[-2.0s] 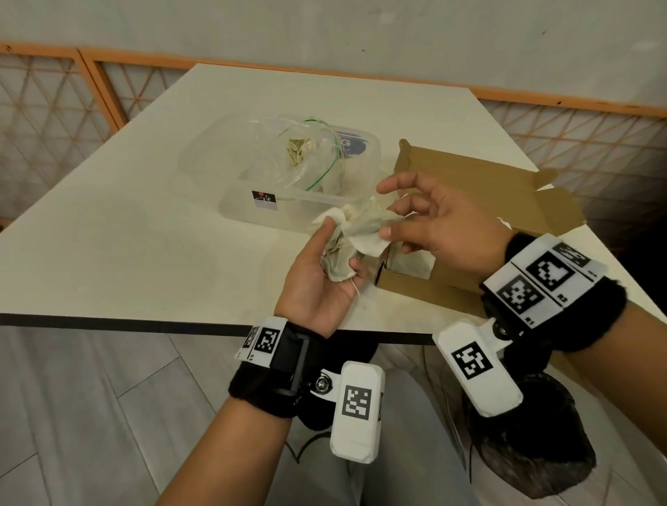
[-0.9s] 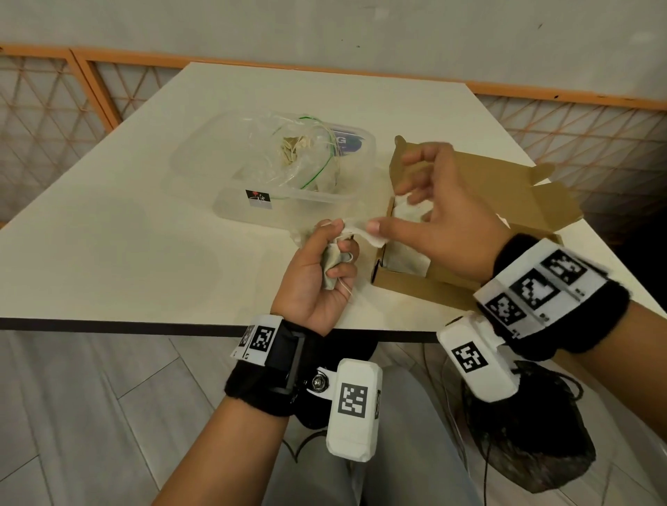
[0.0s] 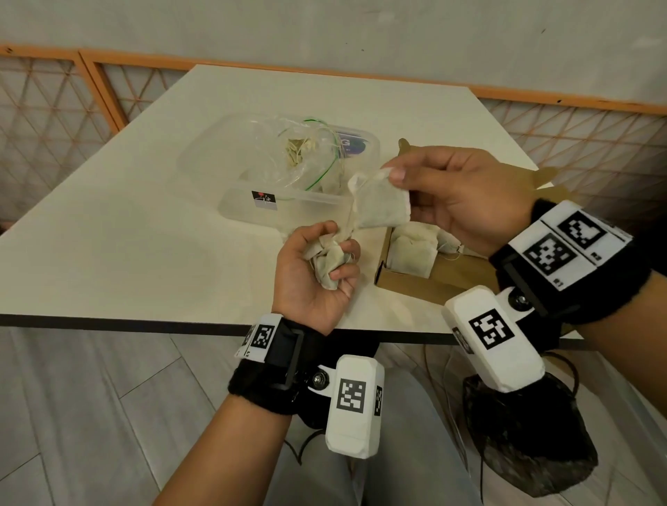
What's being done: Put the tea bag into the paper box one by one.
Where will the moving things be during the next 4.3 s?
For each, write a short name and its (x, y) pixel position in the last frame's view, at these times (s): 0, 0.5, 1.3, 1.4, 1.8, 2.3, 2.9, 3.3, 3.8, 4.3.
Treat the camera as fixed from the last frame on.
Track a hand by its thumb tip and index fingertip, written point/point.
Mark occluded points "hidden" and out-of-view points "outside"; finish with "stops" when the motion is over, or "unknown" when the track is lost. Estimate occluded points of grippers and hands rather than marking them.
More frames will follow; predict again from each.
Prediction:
white tea bag: (379, 200) (383, 218) (538, 241) (533, 248) (514, 249) (496, 226) stops
white tea bag: hidden hidden hidden hidden hidden hidden hidden hidden (355, 217) (388, 250)
small bunch of tea bags: (328, 261) (339, 258) (332, 256) (334, 257) (334, 256) (335, 257) (339, 254) (348, 266) (360, 280) (354, 278)
left hand: (331, 228)/(337, 231) (375, 235)/(362, 235) (325, 218)/(350, 220) (325, 218)/(351, 219) (326, 218)/(351, 220) (326, 219)/(353, 220) (319, 212)/(365, 217) (342, 232)/(376, 229) (367, 241)/(387, 259) (379, 241)/(367, 246)
right hand: (390, 176)/(381, 174) (377, 209)/(370, 189) (505, 227)/(506, 225) (494, 238)/(494, 234) (491, 235)/(487, 233) (516, 204)/(510, 201) (485, 233)/(468, 222) (348, 221)/(350, 208) (347, 222)/(351, 225) (385, 223)/(370, 221)

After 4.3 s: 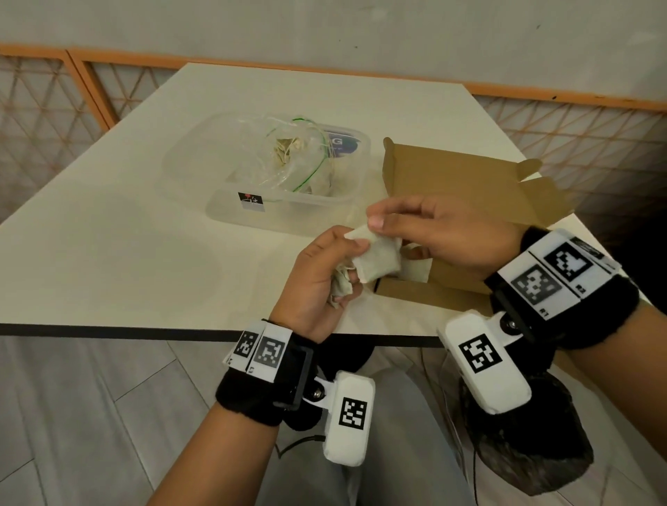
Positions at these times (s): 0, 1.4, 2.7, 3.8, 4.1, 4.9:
white tea bag: (376, 254) (495, 238) stops
white tea bag: hidden hidden (369, 233) (482, 201) (499, 273) (493, 257)
small bunch of tea bags: (342, 282) (336, 257) (351, 258) (337, 257) (342, 253) (345, 252)
left hand: (368, 244)/(355, 249) (335, 232)/(357, 223) (370, 241)/(356, 229) (348, 223)/(334, 228) (348, 225)/(335, 225) (345, 224)/(338, 230)
right hand: (372, 225)/(359, 223) (474, 203)/(471, 196) (361, 237)/(358, 219) (484, 184)/(480, 182) (497, 260)/(495, 256) (530, 251)/(527, 250)

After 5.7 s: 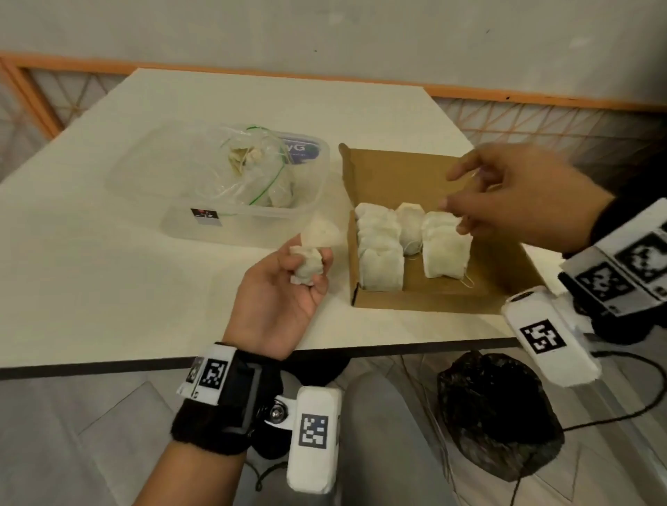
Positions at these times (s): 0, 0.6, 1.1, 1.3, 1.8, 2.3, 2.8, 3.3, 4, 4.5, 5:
white tea bag: (322, 232) (340, 234) (332, 230) (325, 235) (328, 233) (347, 222) (348, 232) (329, 220) (417, 250) (414, 236) hidden
white tea bag: hidden hidden hidden hidden hidden (312, 257) (315, 271) (313, 271) (313, 268) stops
left hand: (313, 258)/(311, 244) (319, 248)/(318, 233) (307, 241)/(298, 227) (307, 244)/(296, 233) (311, 266)/(331, 229) (313, 246)/(316, 225) (332, 252)/(330, 244) (329, 248)/(331, 243) (327, 251)/(329, 244) (309, 239)/(315, 234) (309, 242)/(317, 239)
right hand: (436, 203)/(444, 184) (347, 229)/(339, 211) (356, 235)/(353, 225) (354, 231)/(346, 230) (324, 222)/(318, 228) (351, 209)/(347, 199) (345, 206)/(334, 197) (326, 190)/(327, 193) (413, 234)/(414, 231) (418, 208)/(421, 198) (340, 242)/(341, 244)

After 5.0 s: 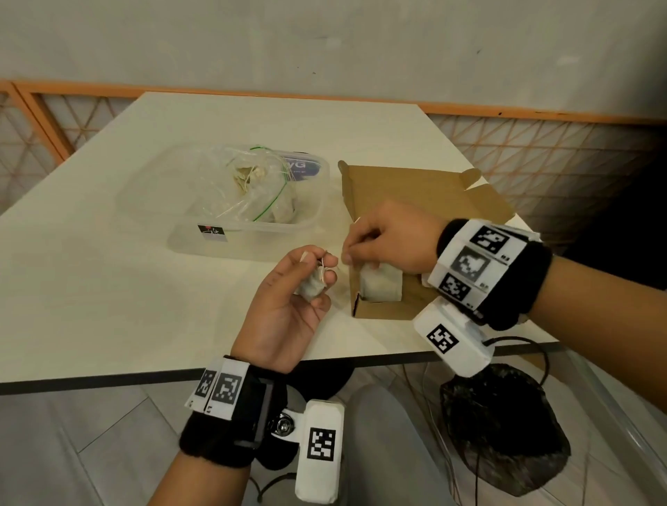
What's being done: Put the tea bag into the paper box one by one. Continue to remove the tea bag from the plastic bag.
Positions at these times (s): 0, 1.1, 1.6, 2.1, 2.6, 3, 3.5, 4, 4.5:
white tea bag: (312, 279) (335, 250) (342, 258) (423, 240) (449, 280) (448, 267) (440, 266) (440, 271) (444, 263)
left hand: (312, 256)/(319, 253) (349, 274)/(333, 256) (345, 267)/(343, 253) (321, 253)/(327, 242) (322, 259)/(335, 241) (332, 258)/(337, 245) (363, 281)/(355, 245) (361, 281)/(362, 249) (362, 280)/(362, 251)
right hand: (340, 255)/(342, 257) (336, 261)/(331, 228) (346, 253)/(329, 225) (415, 233)/(413, 226) (447, 269)/(442, 263) (465, 244)/(464, 232) (458, 274)/(443, 263) (446, 284)/(436, 305) (449, 286)/(422, 281)

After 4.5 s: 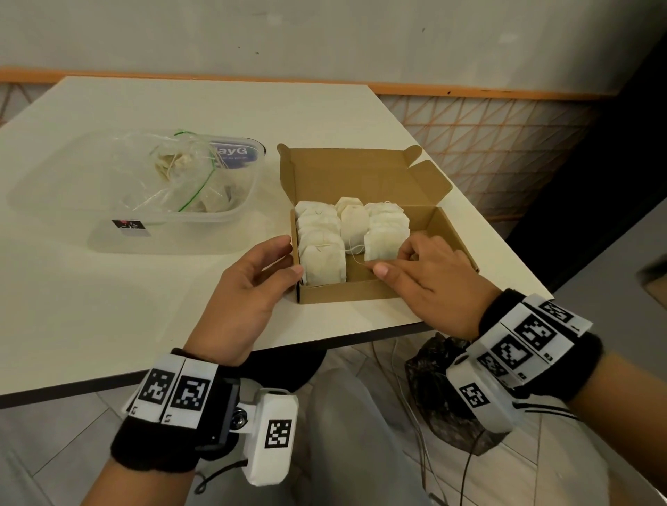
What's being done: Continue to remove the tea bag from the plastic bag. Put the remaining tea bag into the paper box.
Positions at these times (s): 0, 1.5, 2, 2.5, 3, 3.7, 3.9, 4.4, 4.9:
clear plastic zip bag: (179, 173) (179, 173) (159, 173) (187, 158) (193, 163) (186, 162) (192, 179) (170, 188) (148, 178)
large bunch of tea bags: hidden hidden hidden (191, 131) (184, 113) (187, 130) (190, 143) (194, 111) (294, 177)
left hand: (297, 266)/(296, 236) (136, 144)/(129, 164) (154, 134)/(162, 156) (161, 144)/(182, 140) (159, 146)/(181, 142) (169, 152)/(176, 125) (172, 173)/(185, 135) (164, 168)/(152, 134) (155, 130)/(150, 109)
right hand: (380, 265)/(362, 262) (181, 153)/(176, 153) (152, 151)/(137, 116) (190, 160)/(175, 128) (192, 139)/(190, 126) (181, 139)/(177, 117) (198, 155)/(178, 132) (193, 117)/(184, 94) (290, 186)/(294, 166)

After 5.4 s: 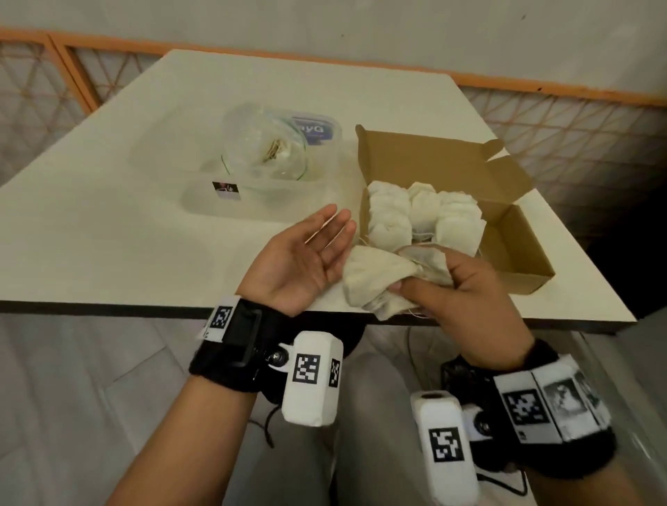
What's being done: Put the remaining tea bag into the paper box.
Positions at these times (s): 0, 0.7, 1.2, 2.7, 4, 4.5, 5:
large bunch of tea bags: (391, 278) (303, 228) (303, 226) (299, 246) (289, 226) (290, 222) (294, 228)
white tea bag: hidden hidden (332, 215) (337, 231) (344, 219) (412, 198) (355, 225)
left hand: (329, 216)/(340, 204) (299, 200)/(331, 200) unknown
right hand: (392, 285)/(386, 257) (311, 221)/(305, 163) (308, 219)/(300, 191) (347, 224)/(378, 183) (355, 212)/(355, 210) (418, 192)/(425, 190) (347, 235)/(323, 228)

